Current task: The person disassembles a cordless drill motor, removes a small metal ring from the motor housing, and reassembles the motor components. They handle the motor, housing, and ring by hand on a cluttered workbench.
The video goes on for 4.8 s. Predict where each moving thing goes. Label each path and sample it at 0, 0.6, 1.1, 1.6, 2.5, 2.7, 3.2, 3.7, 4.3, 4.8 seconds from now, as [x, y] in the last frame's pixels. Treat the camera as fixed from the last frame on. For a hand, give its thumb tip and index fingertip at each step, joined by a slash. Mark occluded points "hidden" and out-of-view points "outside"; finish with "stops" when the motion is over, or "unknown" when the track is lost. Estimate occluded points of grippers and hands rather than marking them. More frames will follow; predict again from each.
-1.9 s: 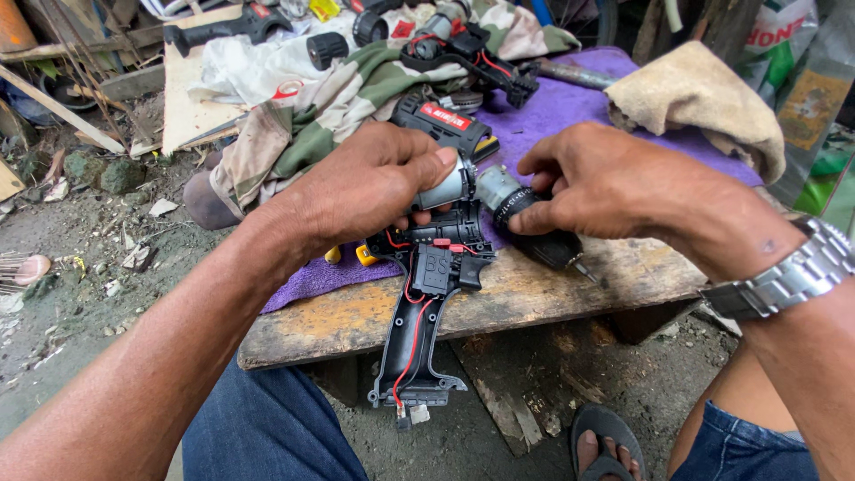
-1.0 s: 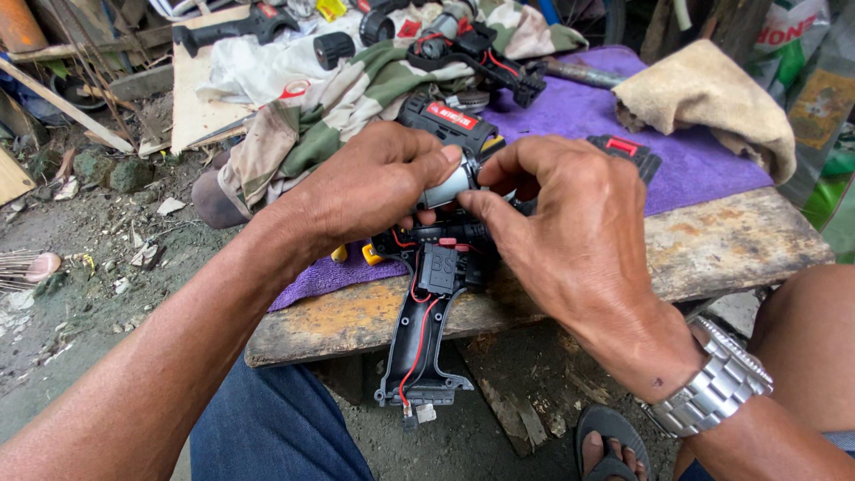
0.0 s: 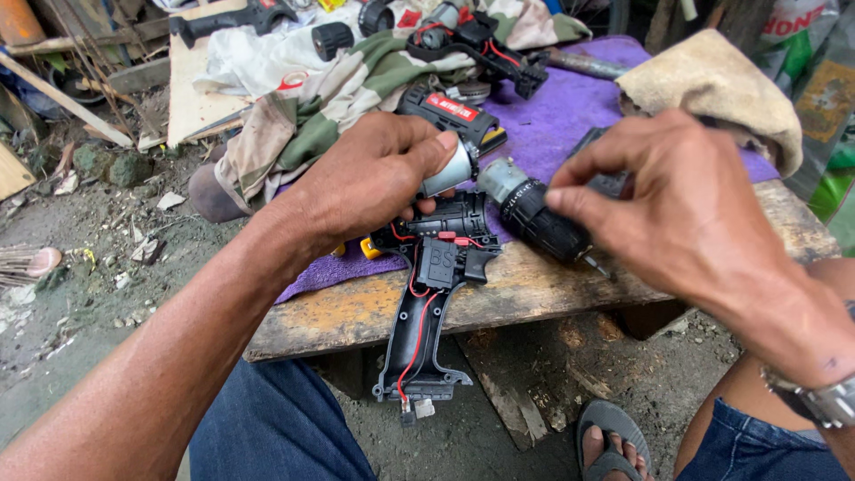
left hand: [456, 142]/[452, 180] [458, 148]/[455, 179] [459, 146]/[456, 174] [453, 139]/[452, 179] [473, 171]/[455, 169] [467, 150]/[459, 166] [462, 195]/[460, 162] [467, 199]/[463, 146] [466, 185]/[454, 158] [465, 166]/[453, 188]
right hand: [559, 201]/[563, 186] [543, 273]/[542, 248] [543, 275]/[538, 253] [536, 246]/[550, 228] [495, 200]/[504, 176] [493, 192]/[501, 165] [491, 188]/[502, 171] [487, 186]/[503, 173] [492, 192]/[500, 172] [497, 188]/[499, 170]

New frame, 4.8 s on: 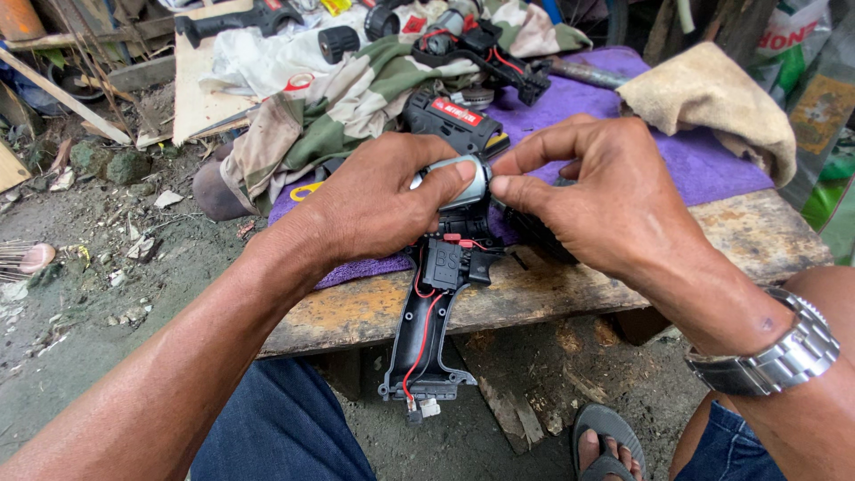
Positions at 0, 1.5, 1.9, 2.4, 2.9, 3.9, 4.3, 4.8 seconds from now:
silver cylindrical drill motor: [456, 182] [448, 177] [448, 174] [449, 176] [455, 185] [450, 185] [449, 186] [439, 175]
left hand: [472, 170]/[459, 191] [464, 177]/[468, 169] [460, 202]/[466, 162] [454, 206]/[463, 149] [453, 215]/[460, 164] [443, 208]/[455, 155] [438, 210]/[452, 156] [439, 201]/[435, 147]
right hand: [502, 191]/[505, 175] [487, 160]/[505, 164] [489, 190]/[504, 175] [485, 207]/[498, 160] [485, 221]/[493, 159] [474, 202]/[490, 164] [467, 213]/[487, 162] [472, 216]/[488, 167]

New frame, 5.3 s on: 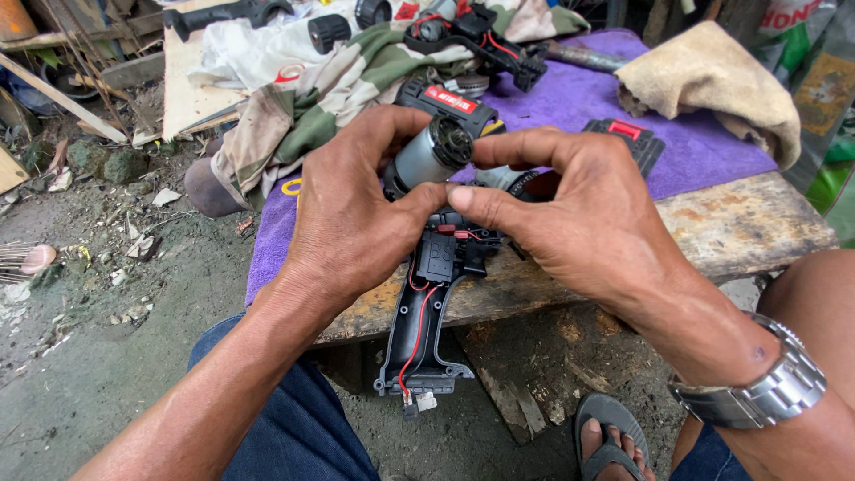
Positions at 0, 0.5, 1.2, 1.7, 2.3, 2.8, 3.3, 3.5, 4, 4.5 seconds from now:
silver cylindrical drill motor: [429, 156] [430, 147] [423, 141] [420, 140] [431, 147] [431, 149] [435, 159] [435, 165] [448, 167] [449, 171]
left hand: [433, 189]/[421, 131] [447, 177]/[442, 131] [439, 174]/[440, 138] [438, 171]/[443, 140] [440, 176]/[427, 122] [447, 184]/[443, 121] [451, 196]/[446, 128] [454, 201]/[452, 134] [454, 202]/[458, 133] [456, 208]/[460, 145]
right hand: [461, 203]/[480, 156] [470, 186]/[483, 153] [475, 185]/[480, 158] [483, 198]/[485, 164] [508, 208]/[549, 153] [461, 169]/[468, 111] [467, 175]/[469, 125] [472, 169]/[471, 132] [488, 160]/[482, 139] [486, 172]/[483, 135]

